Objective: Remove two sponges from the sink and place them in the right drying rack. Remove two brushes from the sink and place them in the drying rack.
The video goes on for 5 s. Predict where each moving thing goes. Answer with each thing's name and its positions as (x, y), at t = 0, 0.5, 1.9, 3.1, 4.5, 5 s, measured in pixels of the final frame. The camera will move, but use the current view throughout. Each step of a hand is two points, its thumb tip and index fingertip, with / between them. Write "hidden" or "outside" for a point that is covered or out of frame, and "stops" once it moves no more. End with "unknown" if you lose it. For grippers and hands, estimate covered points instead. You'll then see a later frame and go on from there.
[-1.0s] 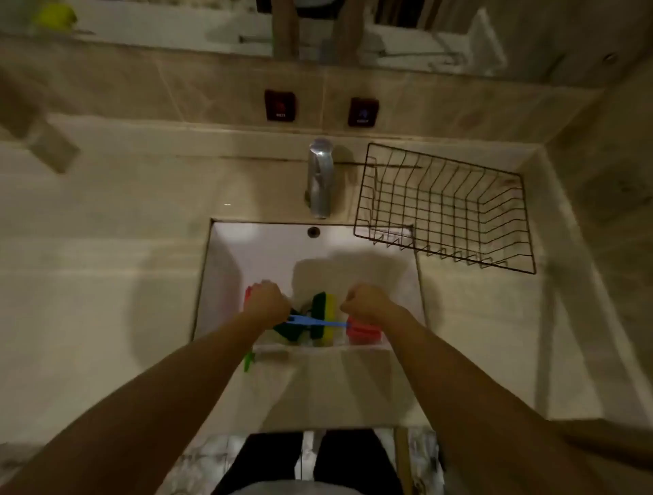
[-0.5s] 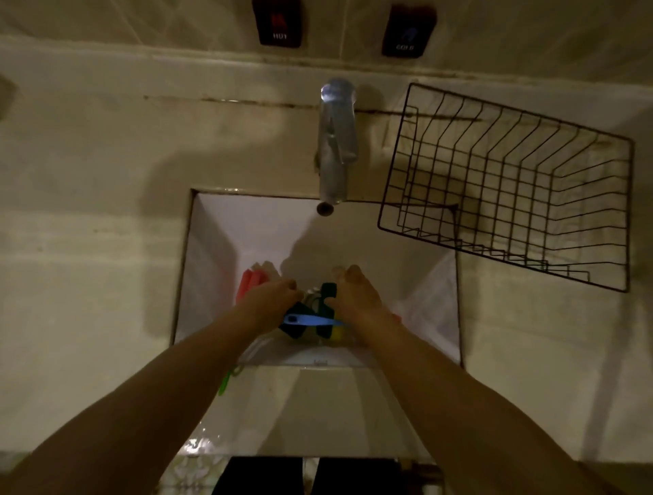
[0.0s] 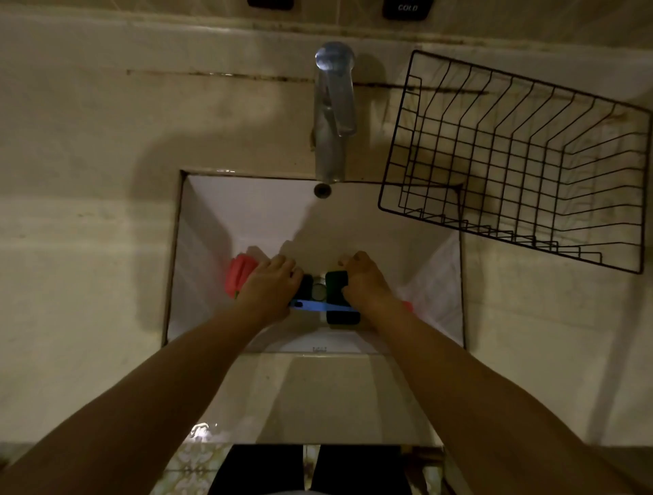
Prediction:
green and yellow sponge: (300, 288) (293, 252) (425, 161) (477, 136) (485, 136) (485, 136)
green and yellow sponge: (341, 296) (328, 284) (516, 171) (517, 140) (550, 149) (550, 149)
left hand: (284, 307)/(290, 280) (284, 279)/(276, 251) (439, 200)/(408, 156) (474, 152)/(487, 108) (491, 156)/(485, 137) (268, 272)/(260, 274)
right hand: (353, 287)/(342, 262) (315, 282)/(340, 263) (497, 190)/(542, 127) (523, 162)/(518, 124) (518, 163)/(518, 177) (348, 292)/(349, 307)

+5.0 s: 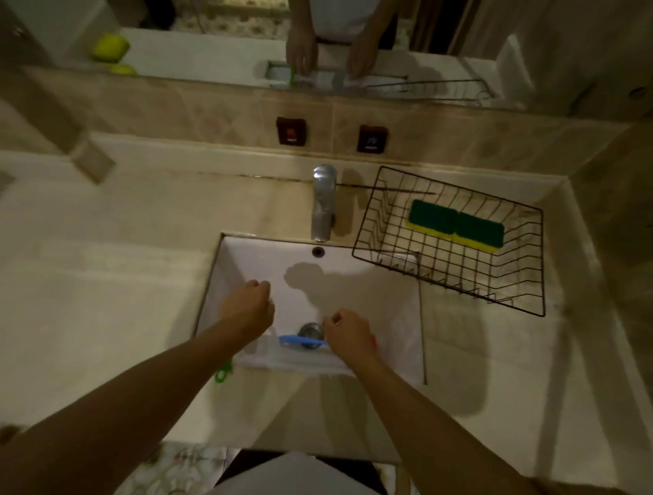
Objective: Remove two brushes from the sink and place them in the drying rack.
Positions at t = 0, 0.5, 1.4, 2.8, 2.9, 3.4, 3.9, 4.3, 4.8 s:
blue-handled brush with red sponge head: (323, 343) (334, 344) (344, 317) (467, 242) (456, 232) (428, 242) (429, 244) (441, 240) (441, 240)
green-handled brush with red sponge head: (225, 367) (237, 326) (253, 317) (413, 210) (416, 205) (407, 204) (421, 210) (455, 193) (443, 207)
left hand: (273, 299)/(267, 300) (243, 325)/(241, 320) (257, 321)/(253, 329) (402, 227)/(398, 239) (402, 219)/(396, 230) (394, 218)/(391, 225) (411, 215)/(401, 221) (438, 202)/(440, 209) (434, 219)/(440, 220)
right hand: (329, 318)/(329, 331) (309, 322)/(320, 329) (334, 325)/(332, 321) (484, 256)/(472, 247) (477, 245)/(464, 236) (443, 239)/(435, 233) (459, 253)/(455, 238) (459, 237)/(458, 236) (448, 238)/(444, 237)

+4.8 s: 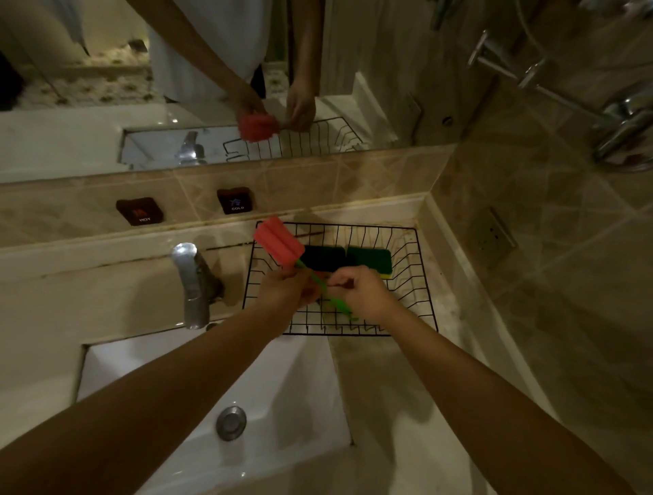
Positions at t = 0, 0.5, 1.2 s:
green-handled brush with red sponge head: (305, 268) (329, 306) (332, 313)
left hand: (308, 275)/(315, 274) (306, 324)/(300, 318) (306, 332)/(303, 330)
right hand: (330, 289)/(326, 288) (361, 301)/(352, 305) (357, 310)/(358, 307)

